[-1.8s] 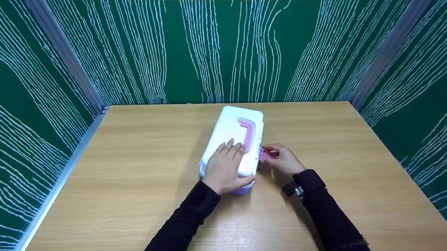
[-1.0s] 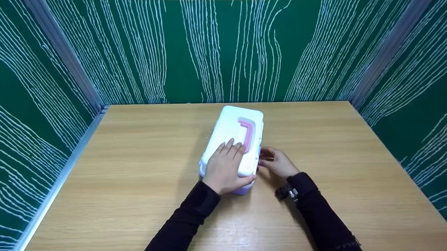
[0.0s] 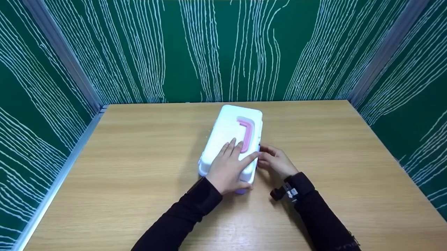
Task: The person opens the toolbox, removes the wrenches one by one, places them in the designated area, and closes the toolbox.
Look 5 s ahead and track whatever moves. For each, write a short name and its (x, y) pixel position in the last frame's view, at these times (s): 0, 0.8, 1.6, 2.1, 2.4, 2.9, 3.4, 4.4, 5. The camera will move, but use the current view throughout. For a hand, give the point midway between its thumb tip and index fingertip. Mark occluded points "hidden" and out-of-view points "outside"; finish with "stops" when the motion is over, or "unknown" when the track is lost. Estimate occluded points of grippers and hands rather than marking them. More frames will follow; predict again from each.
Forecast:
purple toolbox with white lid: (232, 148) (232, 147) (229, 146) (229, 145) (229, 144) (226, 143) (221, 142) (210, 147) (208, 148)
left hand: (264, 169) (264, 162) (253, 153) (241, 142) (233, 136) (215, 127) (198, 123) (164, 138) (164, 148)

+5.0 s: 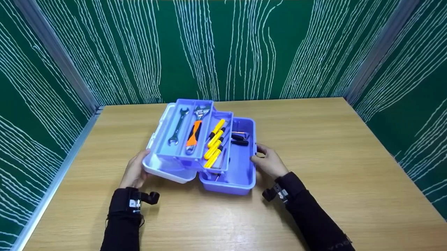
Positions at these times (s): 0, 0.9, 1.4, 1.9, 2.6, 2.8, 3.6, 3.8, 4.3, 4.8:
silver open-end wrench: (179, 127) (179, 127) (179, 127) (179, 127) (179, 127) (179, 127) (170, 129) (171, 129) (170, 128) (165, 129)
left hand: (161, 148) (161, 166) (164, 168) (153, 152) (173, 113) (182, 115) (181, 128) (182, 126) (181, 128) (178, 126)

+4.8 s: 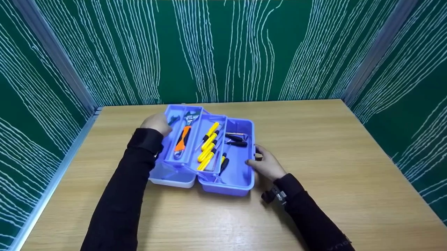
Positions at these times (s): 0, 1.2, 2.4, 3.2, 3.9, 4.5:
silver open-end wrench: (163, 130) (204, 125) (240, 146) (274, 143) (304, 142) (302, 150)
left hand: (176, 127) (214, 126) (248, 152) (197, 132) (164, 137) (161, 139)
right hand: (258, 151) (260, 134) (247, 151) (280, 142) (309, 140) (308, 146)

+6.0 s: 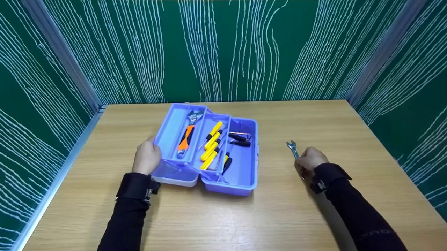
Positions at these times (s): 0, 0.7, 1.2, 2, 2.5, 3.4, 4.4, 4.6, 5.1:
orange-handled adjustable wrench: (189, 132) (189, 132) (189, 132) (189, 132) (189, 132) (189, 130) (185, 125) (184, 124) (182, 122)
left hand: (165, 138) (164, 139) (165, 139) (165, 138) (181, 121) (201, 135) (199, 127) (198, 123) (197, 121)
right hand: (307, 163) (295, 140) (268, 144) (262, 148) stops

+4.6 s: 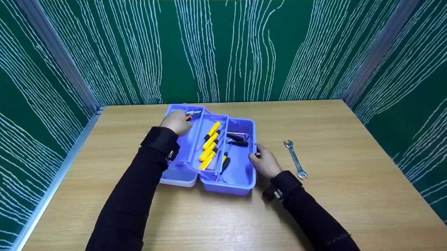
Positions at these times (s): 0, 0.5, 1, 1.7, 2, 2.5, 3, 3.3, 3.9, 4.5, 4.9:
orange-handled adjustable wrench: (182, 124) (180, 122) (188, 117) (236, 142) (241, 147) (248, 151) (281, 144) (310, 143) (328, 152) (321, 156) (322, 156)
left hand: (196, 123) (195, 121) (199, 115) (244, 143) (249, 149) (253, 152) (213, 139) (182, 135) (161, 135) (163, 142) (163, 143)
right hand: (261, 147) (260, 147) (268, 140) (253, 135) (250, 142) (256, 142) (288, 135) (316, 134) (331, 144) (325, 149) (325, 153)

